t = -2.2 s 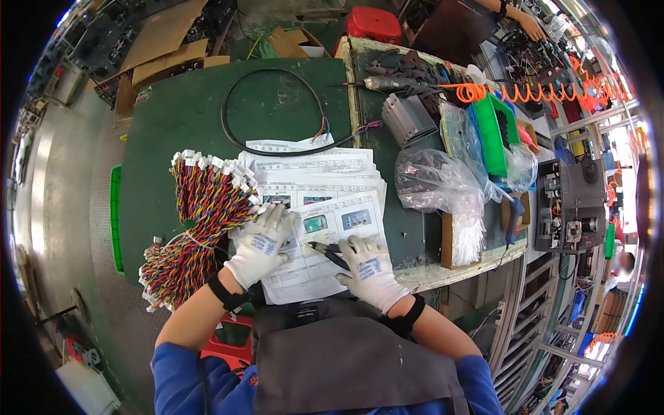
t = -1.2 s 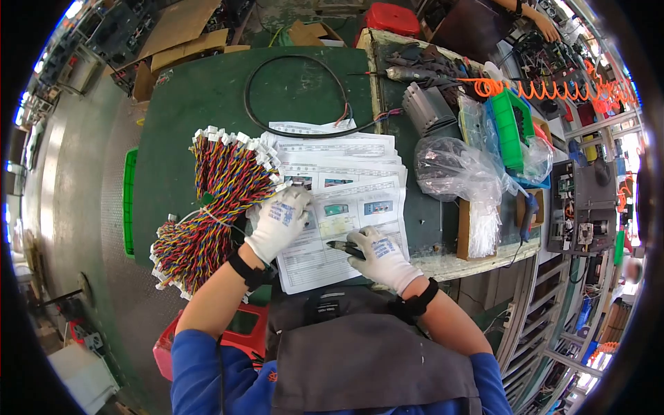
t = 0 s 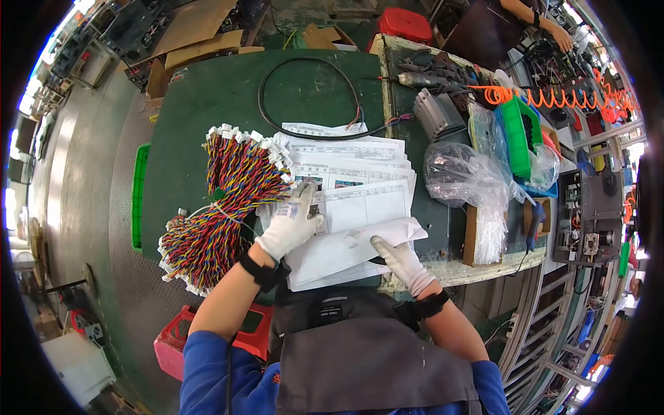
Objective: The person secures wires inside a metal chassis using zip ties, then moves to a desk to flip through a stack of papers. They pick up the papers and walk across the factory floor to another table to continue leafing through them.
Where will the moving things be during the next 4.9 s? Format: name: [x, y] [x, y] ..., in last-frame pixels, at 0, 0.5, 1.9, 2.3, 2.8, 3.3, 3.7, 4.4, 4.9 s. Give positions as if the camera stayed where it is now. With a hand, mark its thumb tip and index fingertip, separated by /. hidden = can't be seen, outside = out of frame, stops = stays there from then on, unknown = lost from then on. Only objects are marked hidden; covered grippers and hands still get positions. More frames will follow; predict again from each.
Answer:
stack of printed papers: [348, 216] [347, 210] [341, 211] [338, 206] [346, 196] [348, 205] [346, 208] [344, 215] [357, 256]
bundle of multicolored wires with white connectors: [225, 210] [225, 210] [223, 207] [198, 182] stops
left hand: [322, 217]/[316, 192] [321, 236]/[318, 227] [276, 222]/[274, 203] [248, 164]/[235, 154] [282, 171]/[268, 158] [262, 186]/[248, 181] [287, 194]/[284, 187] [292, 257]/[294, 246] [265, 275]/[271, 244]
right hand: [373, 241]/[378, 237] [374, 244]/[380, 241] [360, 262]/[361, 224] [361, 256]/[365, 218] [356, 249]/[349, 216] [348, 257]/[344, 214] [397, 220]/[425, 188] [397, 220]/[408, 185] [448, 268]/[451, 238]

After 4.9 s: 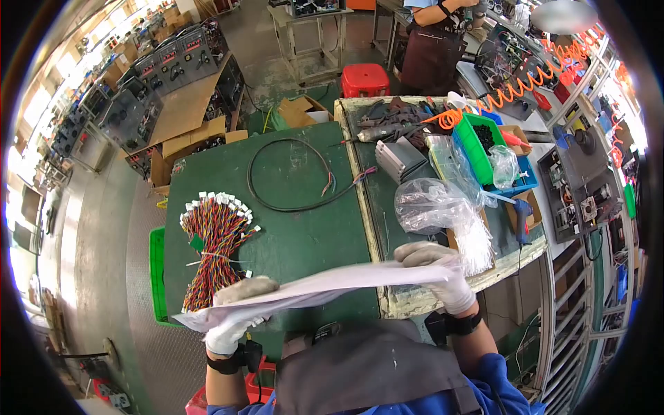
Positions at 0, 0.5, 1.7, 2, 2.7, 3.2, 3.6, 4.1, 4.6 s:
stack of printed papers: [327, 285] [332, 259] [338, 267] [334, 260] [342, 255] [343, 251] [352, 251] [344, 253] [342, 248]
left hand: [264, 307]/[268, 288] [288, 270]/[279, 251] [298, 284]/[300, 273] [280, 282]/[274, 255] [296, 273]/[291, 261] [300, 270]/[295, 251] [266, 261]/[288, 255] [295, 274]/[292, 260] [292, 263]/[290, 244]
right hand: [406, 281]/[405, 259] [397, 252]/[396, 241] [394, 261]/[391, 243] [399, 270]/[397, 256] [395, 266]/[400, 251] [390, 262]/[399, 239] [404, 257]/[407, 250] [393, 265]/[390, 251] [389, 261]/[390, 249]

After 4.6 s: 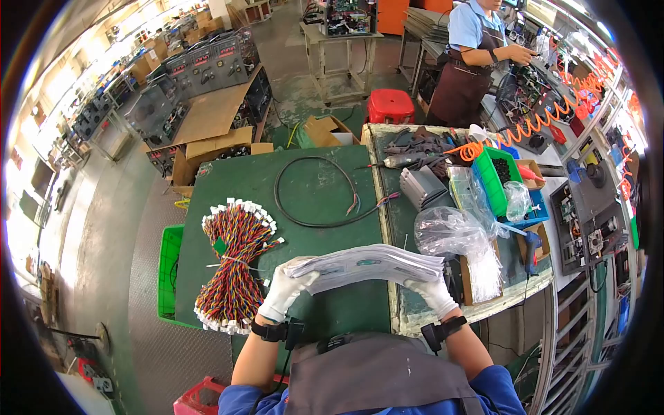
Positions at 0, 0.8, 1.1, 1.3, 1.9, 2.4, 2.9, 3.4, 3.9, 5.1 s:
stack of printed papers: [365, 266] [368, 273] [357, 280] [367, 274] [369, 273] [379, 276] [375, 279] [369, 282] [367, 269] [315, 401]
left hand: [318, 275]/[317, 257] [319, 281]/[313, 252] [305, 276]/[304, 268] [299, 255]/[299, 251] [379, 288]/[369, 274] [363, 289]/[358, 261] [336, 278]/[316, 252] [329, 270]/[311, 248] [309, 275]/[307, 259] outside
right hand: [407, 282]/[408, 270] [409, 281]/[412, 269] [411, 270]/[410, 262] [411, 265]/[409, 265] [414, 281]/[417, 272] [417, 281]/[419, 275] [416, 282]/[412, 278] [413, 285]/[410, 275] [422, 275]/[423, 261] [354, 370]/[343, 366]

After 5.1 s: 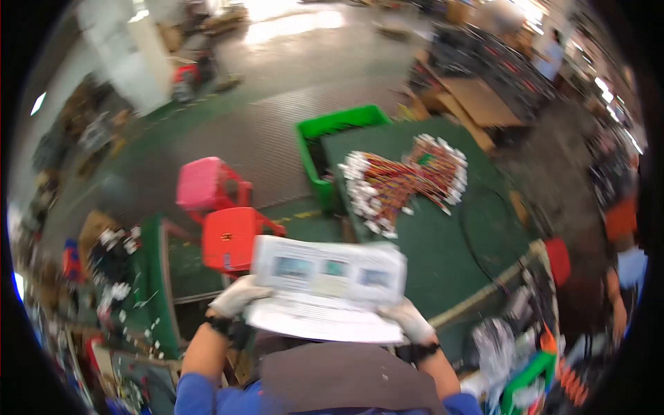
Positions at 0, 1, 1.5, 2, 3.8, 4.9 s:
stack of printed papers: [328, 288] [238, 180] [190, 177] [191, 122] [89, 168] [56, 169]
left hand: [275, 295]/[281, 286] [222, 190]/[223, 188] [186, 177]/[188, 187] [184, 125]/[186, 128] [86, 170]/[88, 172] [55, 176]/[55, 177]
right hand: [379, 313]/[373, 302] [281, 165]/[282, 172] [242, 71]/[244, 75] [254, 82]/[258, 83] [89, 133]/[91, 136] [58, 152]/[58, 160]

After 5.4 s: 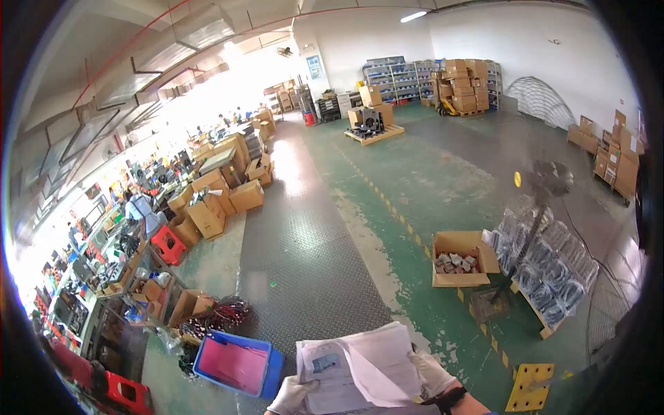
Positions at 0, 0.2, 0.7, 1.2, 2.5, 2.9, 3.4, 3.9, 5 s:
stack of printed papers: [358, 371] [323, 319] [322, 217] [324, 169] [302, 130] [305, 124] [308, 121] [319, 117] [331, 104]
left hand: [316, 385]/[318, 380] [297, 330]/[297, 331] [307, 220]/[309, 222] [308, 164]/[309, 167] [289, 127]/[290, 129] [293, 122]/[296, 124] [299, 121]/[300, 122] [311, 115]/[312, 117] [317, 119]/[318, 121]
right hand: [410, 355]/[405, 345] [377, 296]/[388, 285] [347, 219]/[351, 220] [345, 170]/[343, 175] [314, 130]/[314, 131] [314, 124]/[316, 126] [316, 121]/[316, 123] [329, 118]/[328, 119] [335, 101]/[336, 102]

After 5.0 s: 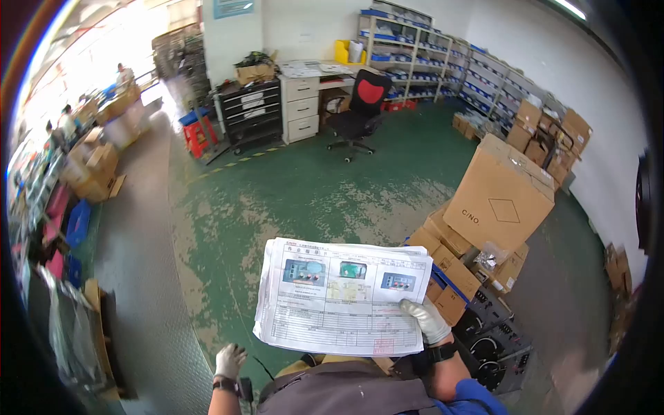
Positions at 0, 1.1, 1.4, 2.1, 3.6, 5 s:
stack of printed papers: [342, 298] [323, 107] [332, 97] [326, 72] stops
left hand: [231, 340]/[237, 337] [269, 152]/[269, 156] [287, 114]/[286, 117] [289, 86]/[286, 88] [304, 80]/[303, 78] unknown
right hand: [400, 292]/[394, 281] [342, 106]/[343, 109] [343, 95]/[343, 98] [336, 68]/[335, 72] [339, 66]/[338, 69] [334, 69]/[332, 72]

